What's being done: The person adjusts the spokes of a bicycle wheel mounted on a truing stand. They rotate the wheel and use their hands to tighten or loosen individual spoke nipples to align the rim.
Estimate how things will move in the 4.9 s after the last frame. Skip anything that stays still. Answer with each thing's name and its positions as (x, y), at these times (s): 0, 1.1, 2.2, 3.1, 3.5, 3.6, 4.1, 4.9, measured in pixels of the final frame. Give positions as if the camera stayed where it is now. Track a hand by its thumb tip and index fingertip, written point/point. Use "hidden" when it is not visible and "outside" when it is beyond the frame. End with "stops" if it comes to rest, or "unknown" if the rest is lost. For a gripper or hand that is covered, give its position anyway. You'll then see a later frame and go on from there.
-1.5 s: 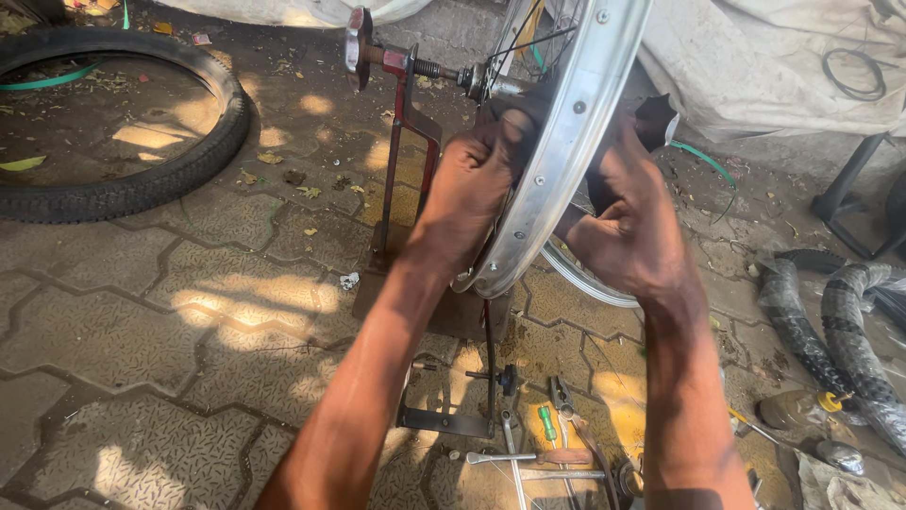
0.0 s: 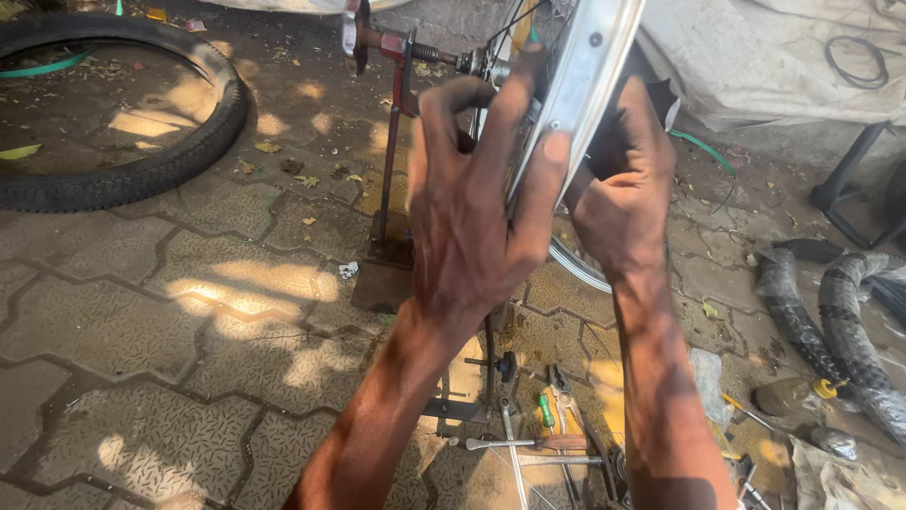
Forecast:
left hand: (550, 147)/(525, 66) (556, 131)/(555, 58) (497, 195)/(520, 188) (514, 180)/(539, 165) (520, 147)/(535, 184) (522, 144)/(540, 170) (500, 166)/(523, 202) (523, 161)/(544, 188)
right hand: (548, 136)/(564, 101) (544, 108)/(555, 62) (548, 126)/(543, 64) (571, 127)/(580, 75) (574, 89)/(560, 73) (567, 108)/(572, 64) (553, 187)/(535, 130) (582, 137)/(550, 72)

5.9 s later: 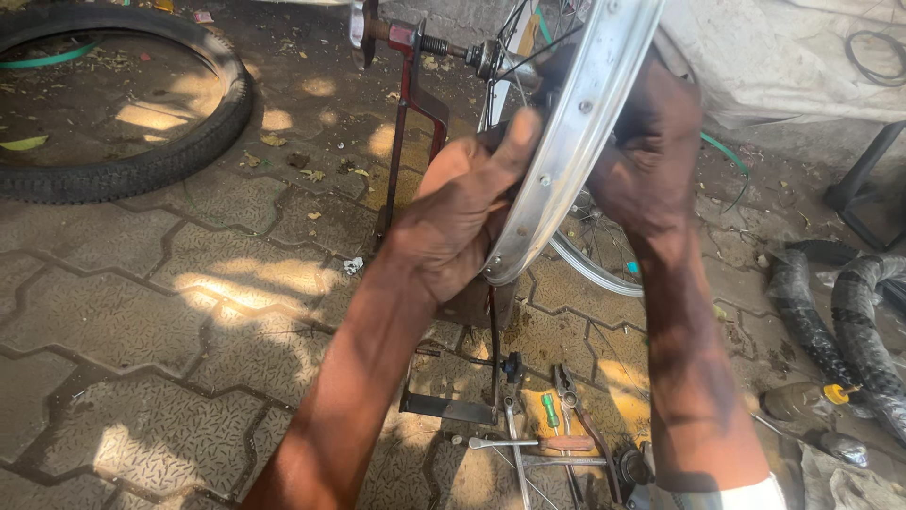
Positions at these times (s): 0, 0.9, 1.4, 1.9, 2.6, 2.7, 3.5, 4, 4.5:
silver spoked bicycle wheel: (571, 99) (576, 101) (575, 101) (578, 108) (579, 105) (577, 103) (558, 145) (558, 144) (551, 149)
left hand: (527, 153)/(521, 182) (522, 173)/(540, 195) (526, 167)/(553, 183) (516, 216)/(521, 193) (513, 222)/(515, 213) (516, 217)/(515, 205) (523, 195)/(537, 188) (514, 180)/(519, 171) (512, 180)/(520, 181)
right hand: (546, 104)/(552, 75) (546, 153)/(581, 108) (570, 155)/(585, 104) (614, 141)/(570, 74) (576, 129)/(608, 109) (585, 136)/(609, 122) (608, 129)/(594, 85) (598, 99)/(586, 66) (549, 88)/(541, 65)

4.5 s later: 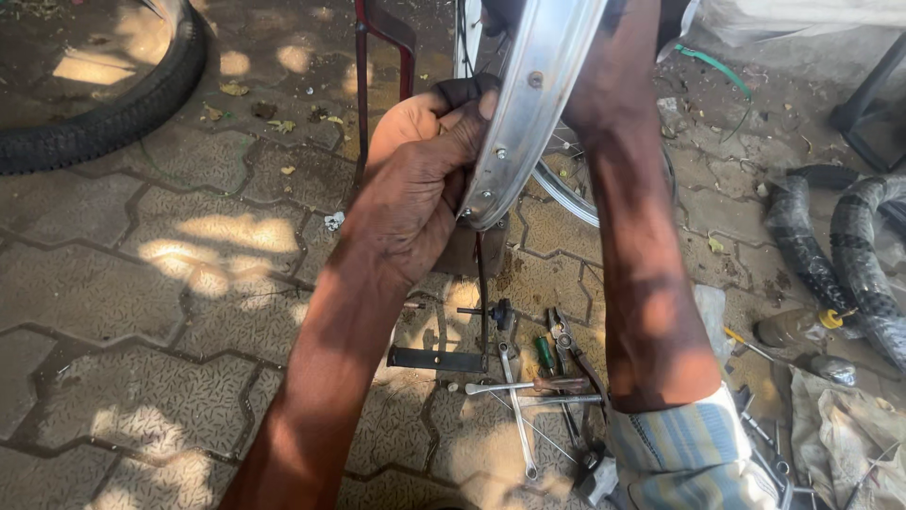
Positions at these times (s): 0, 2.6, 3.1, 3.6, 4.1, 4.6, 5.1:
silver spoked bicycle wheel: (532, 74) hidden hidden (519, 90) (539, 48) (569, 38) (571, 40)

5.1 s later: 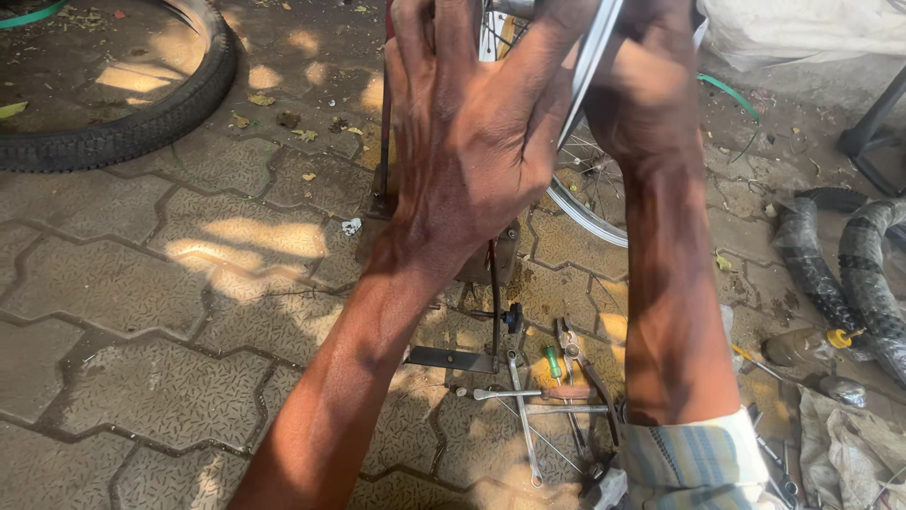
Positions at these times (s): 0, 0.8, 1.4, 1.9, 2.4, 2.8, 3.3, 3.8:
silver spoked bicycle wheel: (586, 60) (592, 58) (592, 61) (589, 75) (591, 69) (605, 45) (624, 13) (589, 85)
left hand: (542, 91)/(577, 13) (553, 82)/(588, 9) (558, 76)/(587, 6) (562, 80)/(602, 2) (562, 77)/outside unknown
right hand: (603, 8)/outside (558, 10)/outside (598, 11)/(595, 12) outside/(580, 16) (609, 0)/(601, 15) unknown

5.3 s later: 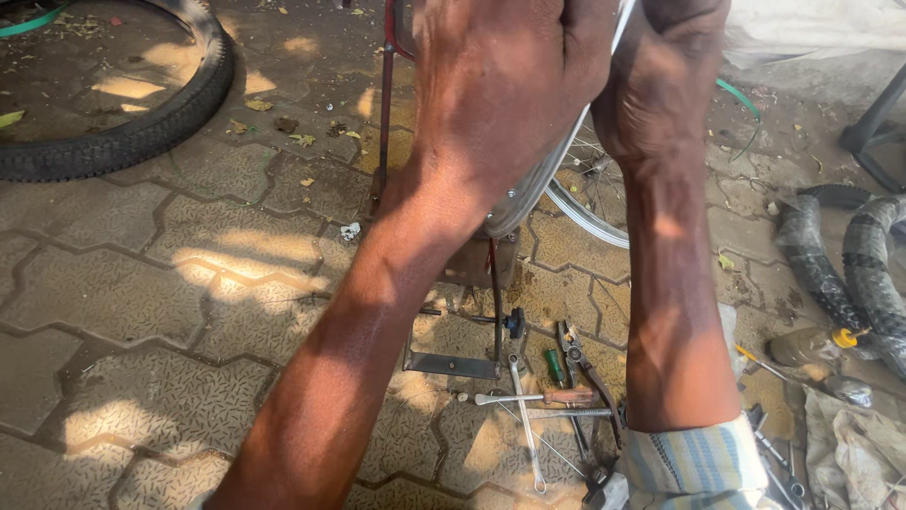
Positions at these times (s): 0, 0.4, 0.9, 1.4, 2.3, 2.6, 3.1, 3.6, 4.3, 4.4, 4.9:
silver spoked bicycle wheel: (578, 106) (576, 106) (575, 104) (574, 97) (584, 83) (591, 74) (590, 60) (587, 28) (579, 12) (578, 12) (573, 3)
left hand: outside/(573, 7) outside/(551, 37) outside/(563, 17) outside/(571, 4) outside outside outside (549, 1)/outside (557, 19)/outside (558, 22)/outside (541, 30)/outside
right hand: outside/(592, 3) (585, 4)/(575, 15) (584, 28)/(581, 2) (556, 27)/outside (571, 17)/outside outside (574, 18)/outside (537, 38)/(531, 18) (567, 38)/(576, 42) (562, 49)/(583, 64) (546, 115)/(562, 42)

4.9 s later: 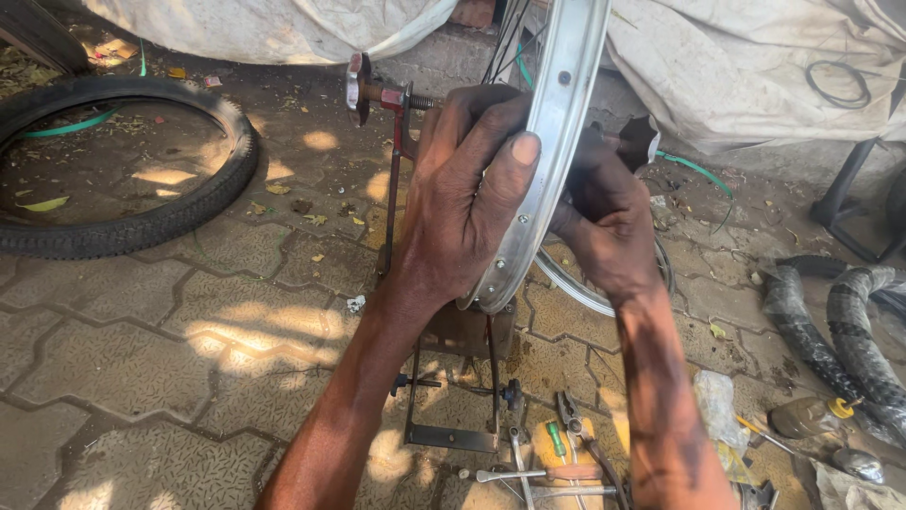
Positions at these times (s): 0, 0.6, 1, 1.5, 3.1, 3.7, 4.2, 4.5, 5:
silver spoked bicycle wheel: (549, 125) (558, 129) (549, 143) (546, 156) (543, 164) (543, 162) (543, 177) (548, 153) (549, 150)
left hand: (524, 149)/(530, 113) (549, 67)/(557, 47) (548, 58)/(550, 47) (527, 110)/(530, 59) (505, 226)/(478, 210) (502, 217)/(491, 227) (494, 242)/(489, 217) (502, 216)/(494, 218) (510, 209)/(488, 220)
right hand: (533, 206)/(543, 150) (530, 163)/(542, 144) (548, 159)/(551, 117) (564, 111)/(590, 85) unknown

